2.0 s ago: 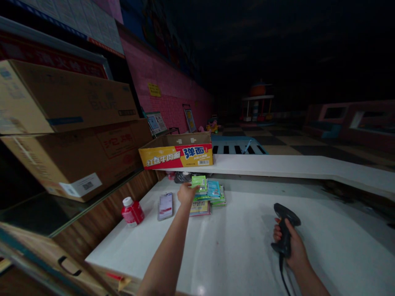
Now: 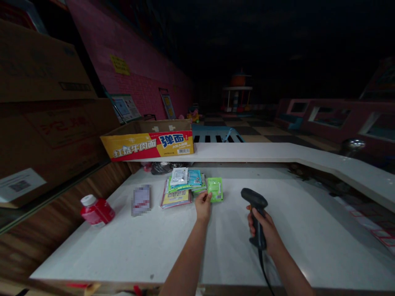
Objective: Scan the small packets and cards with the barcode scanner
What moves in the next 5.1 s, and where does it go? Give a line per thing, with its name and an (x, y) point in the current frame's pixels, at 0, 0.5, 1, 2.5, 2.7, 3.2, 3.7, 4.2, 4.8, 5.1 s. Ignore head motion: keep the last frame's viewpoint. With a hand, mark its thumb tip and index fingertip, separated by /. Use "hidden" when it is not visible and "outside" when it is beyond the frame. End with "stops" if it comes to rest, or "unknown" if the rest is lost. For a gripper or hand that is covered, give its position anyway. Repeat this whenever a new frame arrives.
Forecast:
black barcode scanner: (257, 214) (268, 207) (273, 205) (272, 210) (272, 210) (271, 212) (256, 214) (246, 239) (243, 230) (249, 210)
green packet: (215, 189) (235, 191) (244, 183) (251, 183) stops
white packet: (180, 175) (180, 175) (180, 175) (179, 177) (179, 177) (216, 192) (216, 196) stops
left hand: (212, 193)/(213, 193) (227, 192)/(228, 194) (244, 200)/(245, 191) (180, 181)/(169, 180) (177, 179)/(171, 180) (210, 190)/(208, 193) stops
right hand: (252, 209)/(249, 209) (267, 200)/(261, 201) (273, 198)/(267, 199) (269, 204)/(265, 205) (269, 204)/(265, 204) (269, 204)/(265, 204) (251, 209)/(248, 209) (237, 244)/(238, 246) (234, 230)/(237, 231) (243, 206)/(241, 206)

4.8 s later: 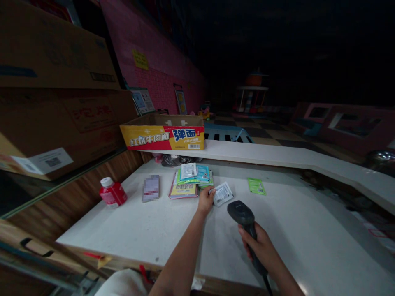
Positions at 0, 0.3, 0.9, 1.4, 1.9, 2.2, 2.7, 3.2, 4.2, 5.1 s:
black barcode scanner: (248, 229) (256, 210) (273, 208) (274, 207) (286, 209) (283, 208) (262, 210) (264, 213) (264, 214) (249, 227)
white packet: (222, 194) (221, 194) (242, 182) (242, 181) (245, 179) (246, 179) (248, 184) stops
white packet: (189, 170) (189, 170) (189, 170) (189, 170) (189, 170) (189, 170) (189, 170) (188, 171) (217, 179) (221, 194)
left hand: (216, 189)/(216, 192) (217, 189)/(215, 192) (238, 182)/(237, 182) (249, 195)/(250, 187) (264, 195)/(259, 186) (264, 193)/(260, 185) (223, 187)/(225, 181) (192, 174)/(181, 172) (211, 184)/(210, 182) (213, 191)/(212, 191)
right hand: (239, 227)/(241, 229) (249, 205)/(247, 206) (272, 201)/(267, 200) (273, 201)/(268, 200) (285, 202)/(280, 202) (282, 201)/(278, 201) (259, 205)/(254, 205) (260, 209)/(256, 208) (260, 209)/(256, 208) (241, 226)/(241, 225)

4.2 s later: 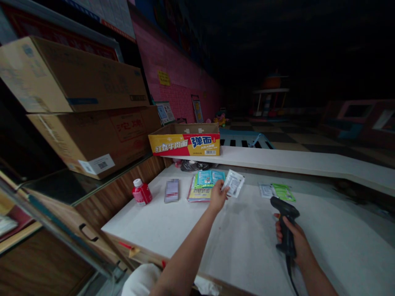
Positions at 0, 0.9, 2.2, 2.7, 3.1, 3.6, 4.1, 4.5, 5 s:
black barcode scanner: (286, 223) (268, 234) (302, 222) (307, 222) (306, 220) (303, 220) (305, 226) stops
white packet: (233, 183) (237, 199) (244, 196) (268, 186) stops
left hand: (228, 188)/(227, 186) (230, 195)/(228, 195) (241, 196)/(235, 197) (263, 187)/(258, 187) (266, 195)/(265, 189) (263, 196)/(264, 189) (216, 178)/(217, 175) (218, 177)/(208, 176) (216, 177)/(210, 177)
right hand: (281, 216)/(276, 216) (259, 232)/(259, 231) (301, 215)/(293, 214) (306, 214)/(299, 213) (305, 213)/(299, 213) (302, 213)/(295, 213) (301, 217)/(296, 217) stops

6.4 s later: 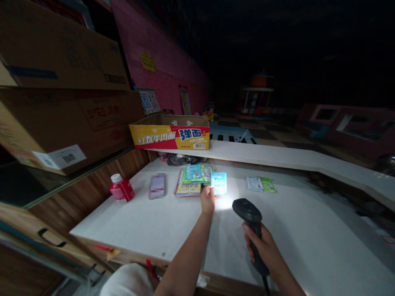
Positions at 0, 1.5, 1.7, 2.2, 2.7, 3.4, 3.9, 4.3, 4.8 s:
black barcode scanner: (253, 226) (284, 214) (285, 215) (286, 214) (287, 214) (286, 215) (282, 217) stops
blue packet: (218, 183) (250, 179) (258, 177) (265, 181) (266, 180) (267, 184) stops
blue packet: (194, 172) (194, 172) (194, 172) (194, 172) (194, 172) (194, 172) (194, 172) (191, 171) (209, 170)
left hand: (215, 187)/(214, 189) (250, 181)/(246, 182) (259, 179)/(254, 180) (259, 182)/(261, 184) (267, 191)/(271, 186) (251, 187)/(257, 182) (204, 172)/(202, 167) (193, 176)/(183, 175) (208, 176)/(206, 179)
right hand: (243, 224)/(244, 227) (285, 207)/(277, 207) (286, 207)/(278, 208) (287, 207)/(280, 208) (287, 206)/(280, 207) (286, 207)/(279, 208) (281, 210)/(275, 210) stops

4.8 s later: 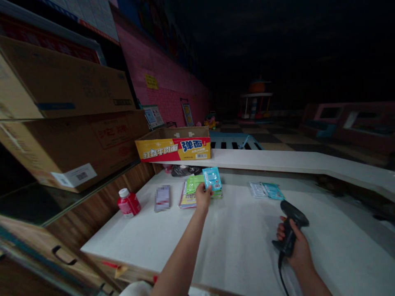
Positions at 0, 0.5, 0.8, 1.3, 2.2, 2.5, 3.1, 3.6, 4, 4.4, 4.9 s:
black barcode scanner: (291, 227) (269, 228) (261, 236) (265, 233) (295, 222) (293, 219) (294, 223) (296, 227) (297, 228) (296, 228) (293, 228)
blue packet: (212, 179) (221, 191) (221, 192) (222, 192) (252, 186) (259, 184) stops
green packet: (195, 183) (195, 183) (195, 183) (195, 183) (195, 183) (195, 183) (195, 183) (195, 183) (198, 182) (200, 180) (226, 197)
left hand: (211, 186)/(210, 188) (220, 197)/(220, 200) (220, 197)/(220, 201) (220, 197)/(220, 200) (252, 189)/(250, 192) (257, 185)/(256, 188) (239, 185)/(240, 186) (203, 185)/(194, 183) (204, 187)/(191, 184) (200, 184)/(198, 184) (224, 199)/(223, 201)
right hand: (288, 219)/(282, 219) (263, 223)/(259, 222) (251, 233)/(252, 235) (256, 228)/(255, 229) (294, 213)/(286, 214) (293, 212)/(285, 213) (292, 215)/(285, 216) (291, 220)/(286, 221) (291, 222)/(286, 222) (291, 222)/(287, 222) (287, 220)/(283, 220)

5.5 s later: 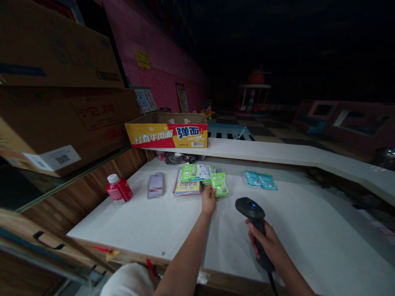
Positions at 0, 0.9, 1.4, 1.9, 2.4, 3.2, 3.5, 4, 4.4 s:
black barcode scanner: (257, 225) (281, 212) (288, 212) (287, 209) (287, 209) (287, 212) stops
green packet: (219, 184) (224, 184) (250, 174) (265, 174) (265, 175) (267, 179) stops
white packet: (203, 171) (203, 171) (203, 171) (203, 171) (203, 171) (203, 171) (203, 171) (204, 169) (214, 174)
left hand: (217, 187)/(216, 190) (221, 187)/(218, 188) (249, 178)/(246, 178) (263, 176)/(262, 175) (264, 185)/(263, 180) (244, 181)/(248, 176) (209, 172)/(203, 169) (206, 174)/(197, 169) (210, 176)/(206, 175)
right hand: (248, 223)/(248, 223) (280, 205)/(273, 205) (289, 204)/(281, 205) (287, 202)/(279, 203) (287, 202)/(279, 203) (285, 204)/(279, 205) (284, 207)/(279, 207) stops

